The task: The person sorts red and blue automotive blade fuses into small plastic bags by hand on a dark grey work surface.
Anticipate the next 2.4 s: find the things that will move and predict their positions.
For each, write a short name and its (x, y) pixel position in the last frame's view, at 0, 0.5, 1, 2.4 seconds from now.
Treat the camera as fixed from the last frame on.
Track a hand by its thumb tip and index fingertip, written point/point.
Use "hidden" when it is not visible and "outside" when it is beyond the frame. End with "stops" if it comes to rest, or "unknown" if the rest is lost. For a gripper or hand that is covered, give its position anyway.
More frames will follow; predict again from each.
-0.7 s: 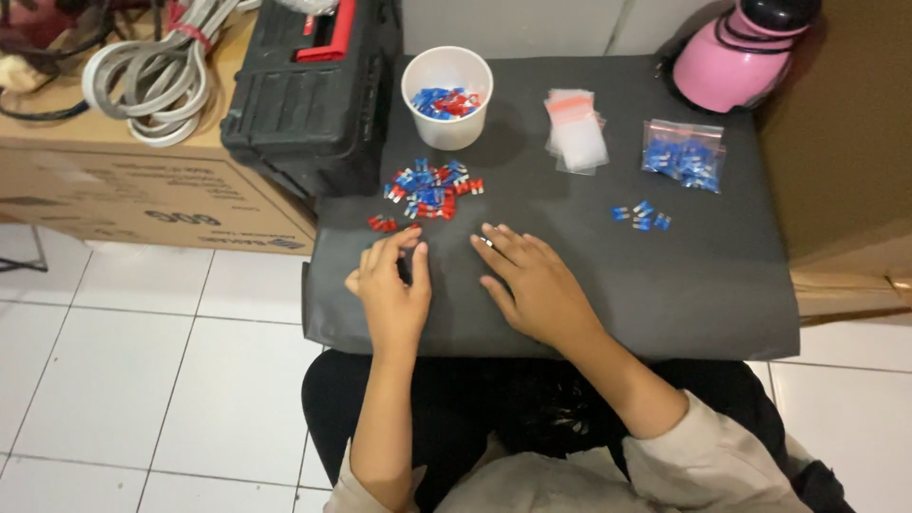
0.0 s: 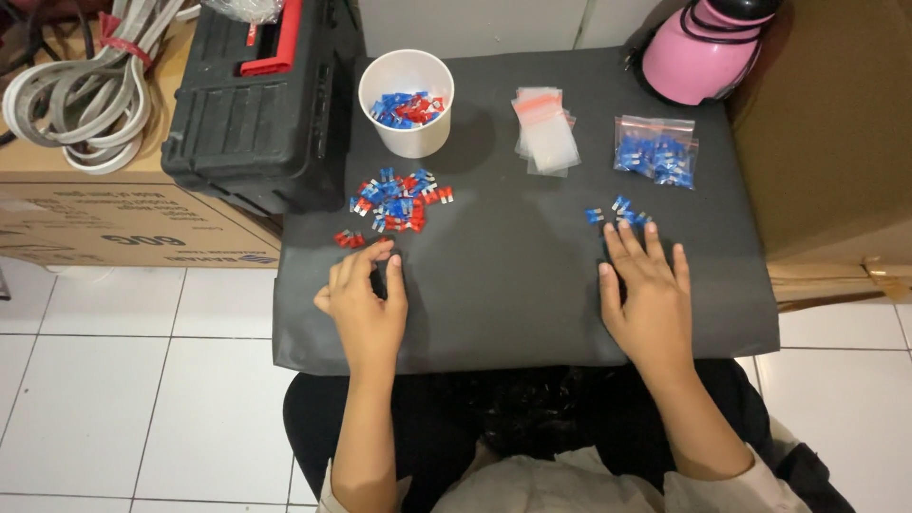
blue blade fuse: (610, 222) hidden hidden (616, 246)
left hand: (395, 258)/(392, 247) (393, 255)/(390, 246) (390, 258)/(375, 240) (420, 246)/(415, 244)
right hand: (606, 269)/(606, 228) (576, 227)/(590, 188) (579, 220)/(577, 190) (448, 223)/(442, 211)

